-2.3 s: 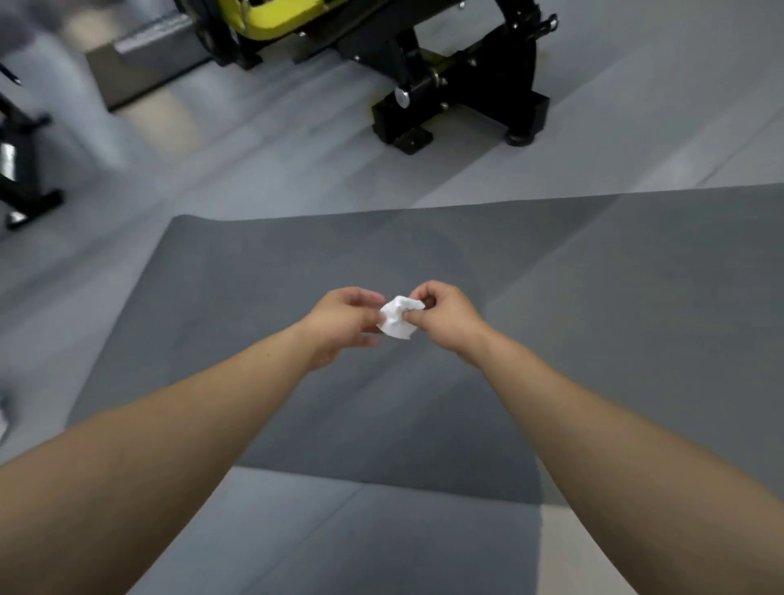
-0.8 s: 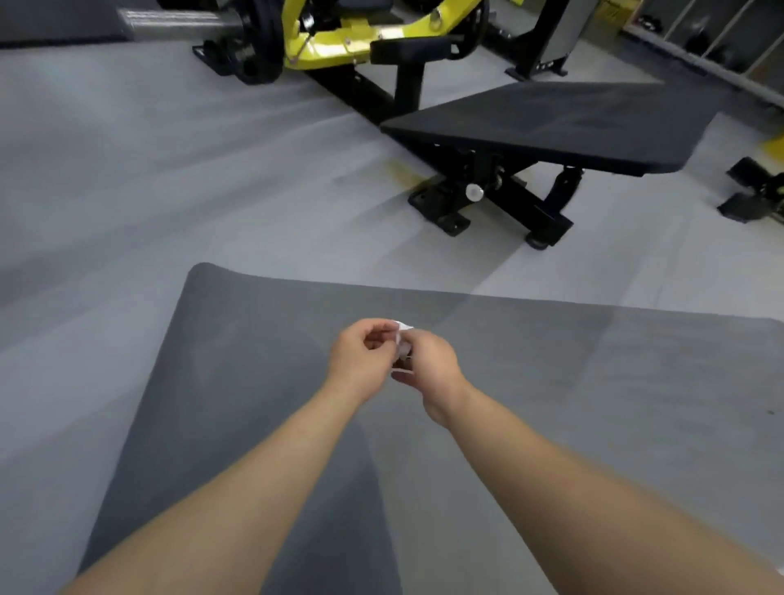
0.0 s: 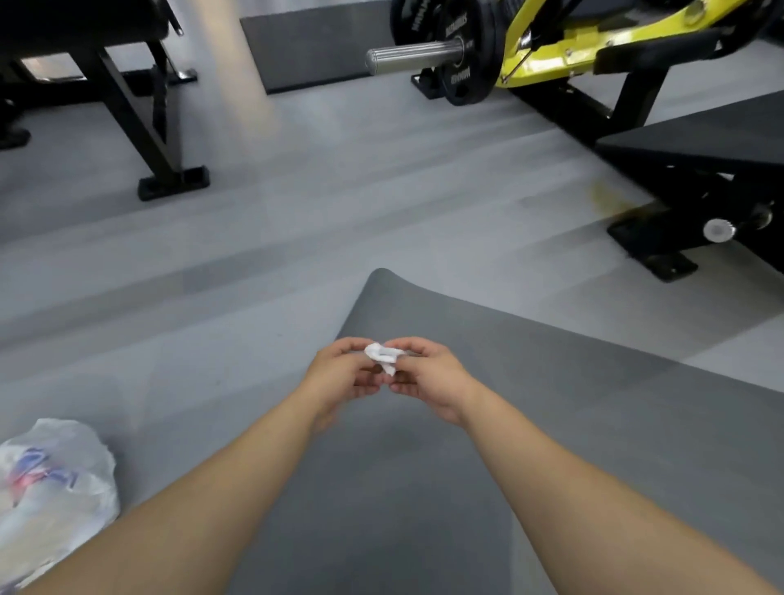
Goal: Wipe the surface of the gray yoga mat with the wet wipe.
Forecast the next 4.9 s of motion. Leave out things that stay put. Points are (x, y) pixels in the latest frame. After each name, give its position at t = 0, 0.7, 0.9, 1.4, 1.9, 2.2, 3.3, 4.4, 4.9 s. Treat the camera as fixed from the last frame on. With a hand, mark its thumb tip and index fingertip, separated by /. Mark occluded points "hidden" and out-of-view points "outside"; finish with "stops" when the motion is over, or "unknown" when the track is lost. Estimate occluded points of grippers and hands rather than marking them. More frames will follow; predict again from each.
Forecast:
white wet wipe: (385, 357) (411, 343) (414, 367) (402, 382) (402, 380) (432, 317) (384, 294) (384, 318) (486, 324)
left hand: (374, 358)/(381, 351) (381, 346)/(375, 332) (388, 388)/(386, 326) (381, 398)/(374, 314) (380, 395)/(375, 315) (376, 379)/(377, 313) (374, 381)/(368, 310) (378, 378)/(369, 307) (367, 348)/(373, 310)
right hand: (388, 363)/(381, 353) (410, 351)/(412, 344) (418, 367)/(420, 371) (411, 378)/(411, 378) (405, 367)/(413, 366) (442, 319)/(439, 319) (390, 301)/(387, 301) (392, 328)/(389, 328) (493, 339)/(489, 335)

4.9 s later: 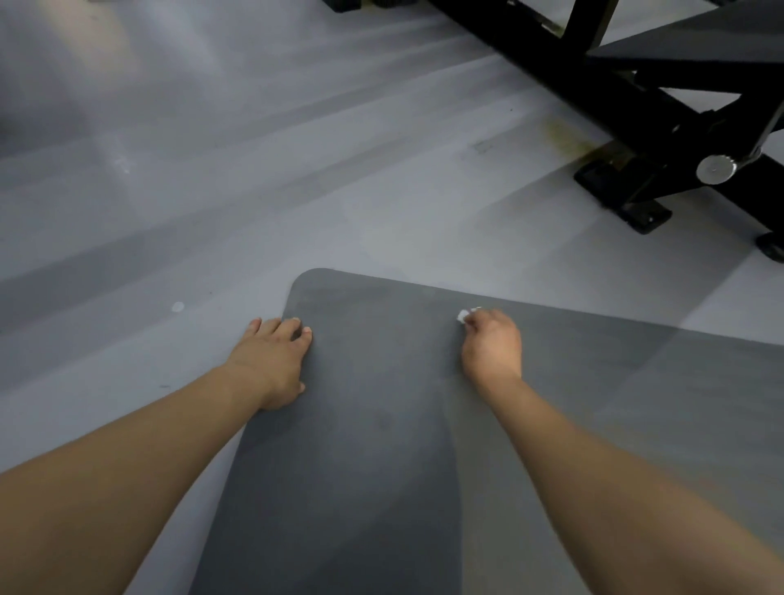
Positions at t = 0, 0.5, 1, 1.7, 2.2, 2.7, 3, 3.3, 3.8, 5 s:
white wet wipe: (466, 317) (425, 334) (289, 399) (337, 412) (521, 379) (286, 479) (472, 419) (499, 420) (409, 476) (536, 491)
left hand: (310, 381)/(311, 321) (307, 387)/(333, 303) (308, 355)/(333, 306) (304, 348)/(350, 321) (313, 419)/(339, 365) (323, 408)/(352, 384) (343, 429)/(352, 391) (349, 435)/(352, 386) (348, 431)/(376, 401) (330, 473)/(359, 420)
right hand: (477, 335)/(470, 331) (436, 359)/(427, 343) (300, 427)/(285, 411) (335, 461)/(326, 432) (538, 407)/(528, 391) (269, 545)/(266, 527) (483, 450)/(474, 434) (490, 454)/(488, 437) (422, 511)/(414, 482) (546, 509)/(544, 509)

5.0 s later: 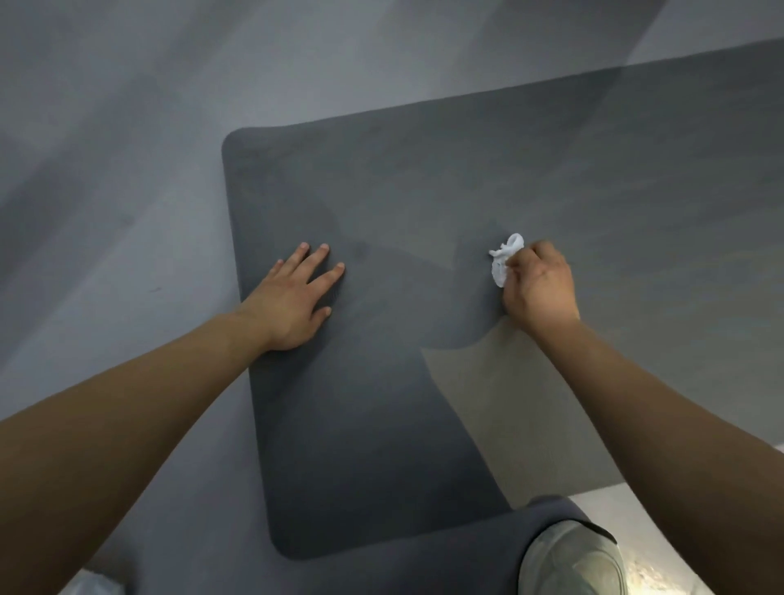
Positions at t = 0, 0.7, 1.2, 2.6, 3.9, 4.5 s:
white wet wipe: (506, 258) (307, 388) (506, 288) (397, 352) (289, 447) (366, 428)
left hand: (330, 304)/(339, 257) (326, 315)/(344, 282) (354, 343)/(355, 291) (309, 373)/(352, 299) (350, 371)/(346, 315) (350, 375)/(342, 316)
right hand: (516, 267)/(516, 270) (326, 415)/(315, 396) (525, 302)/(521, 294) (416, 372)/(404, 361) (306, 473)/(301, 464) (378, 450)/(372, 434)

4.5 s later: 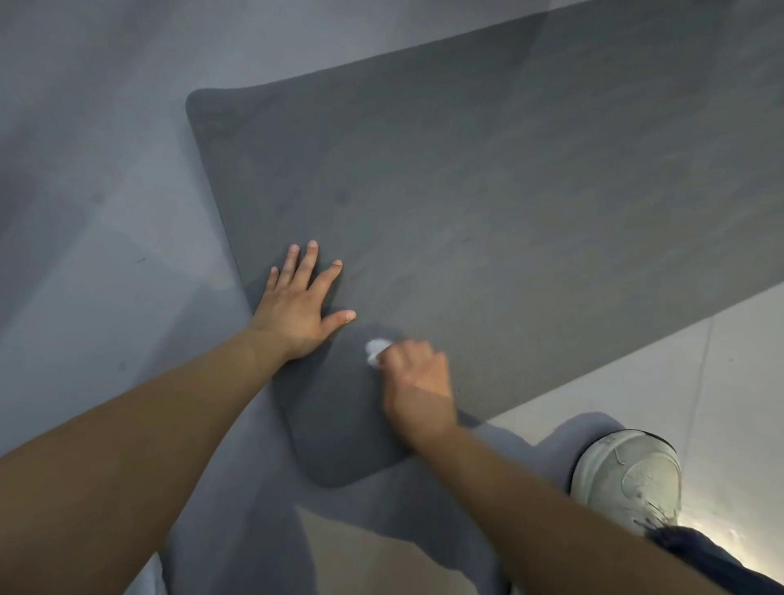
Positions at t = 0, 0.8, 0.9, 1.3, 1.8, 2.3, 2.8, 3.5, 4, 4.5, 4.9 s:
white wet wipe: (377, 352) (371, 385) (328, 428) (499, 334) (426, 384) (513, 314) (581, 257) (590, 209) (491, 214) (446, 203) (446, 204)
left hand: (352, 310)/(334, 259) (345, 317)/(372, 294) (347, 314)/(372, 293) (375, 328)/(372, 295) (397, 316)/(374, 292) (452, 285)/(437, 245) (458, 270)/(448, 221) (455, 272)/(437, 220) (452, 276)/(424, 219) (435, 251)/(425, 220) (410, 183)/(389, 140)
right hand: (392, 369)/(384, 358) (385, 407)/(382, 400) (344, 441)/(345, 442) (525, 360)/(517, 352) (453, 397)/(446, 394) (526, 332)/(520, 320) (600, 274)/(597, 273) (604, 223)/(599, 224) (512, 226)/(505, 226) (458, 214)/(453, 216) (457, 218)/(454, 207)

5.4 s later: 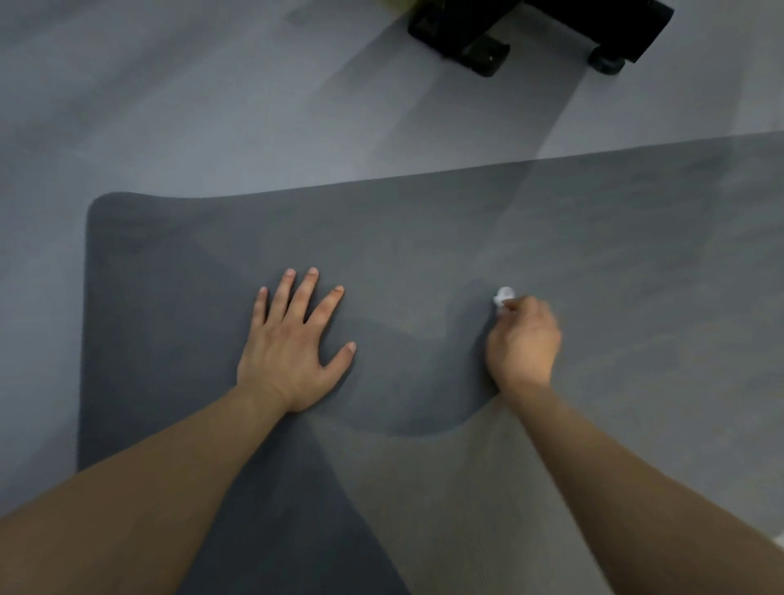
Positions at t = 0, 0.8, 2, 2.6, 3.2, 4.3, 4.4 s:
white wet wipe: (503, 298) (373, 284) (454, 202) (427, 189) (400, 184) (362, 205) (350, 212)
left hand: (352, 341)/(334, 285) (343, 337)/(321, 285) (344, 340)/(321, 287) (339, 330)/(323, 290) stops
right hand: (511, 313)/(508, 315) (386, 298)/(386, 301) (459, 215)/(459, 216) (437, 197)/(439, 196) (414, 191)/(412, 185) (378, 216)/(374, 221) (358, 229)/(352, 227)

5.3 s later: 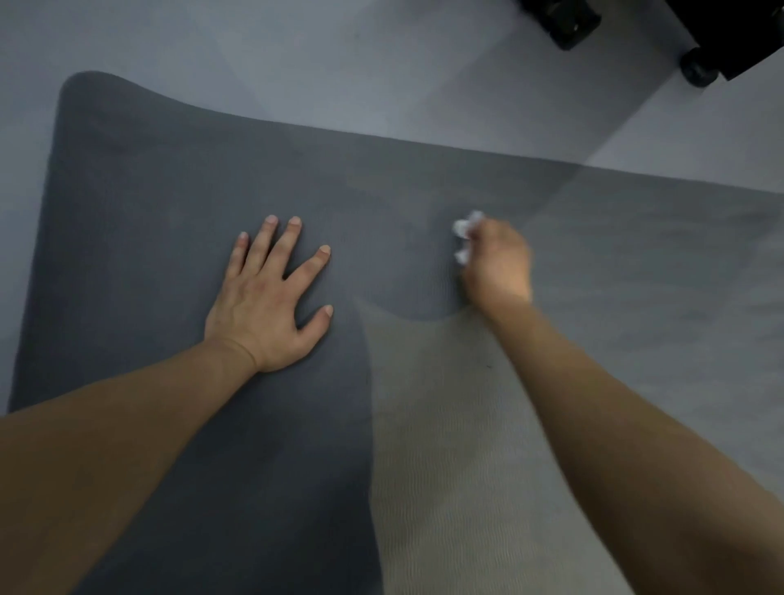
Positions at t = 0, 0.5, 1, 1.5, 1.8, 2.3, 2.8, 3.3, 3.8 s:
white wet wipe: (467, 232) (352, 288) (499, 325) (439, 409) outside outside (669, 463) (769, 488) outside
left hand: (328, 306)/(320, 246) (327, 313)/(324, 249) (331, 307)/(329, 255) (420, 435)/(417, 407) outside outside/(501, 561) (670, 477)/(629, 426) outside/(733, 444) outside
right hand: (472, 251)/(472, 232) (356, 310)/(353, 300) (504, 336)/(504, 323) (436, 445)/(450, 425) outside outside (726, 478)/(687, 463) outside/(752, 457) outside

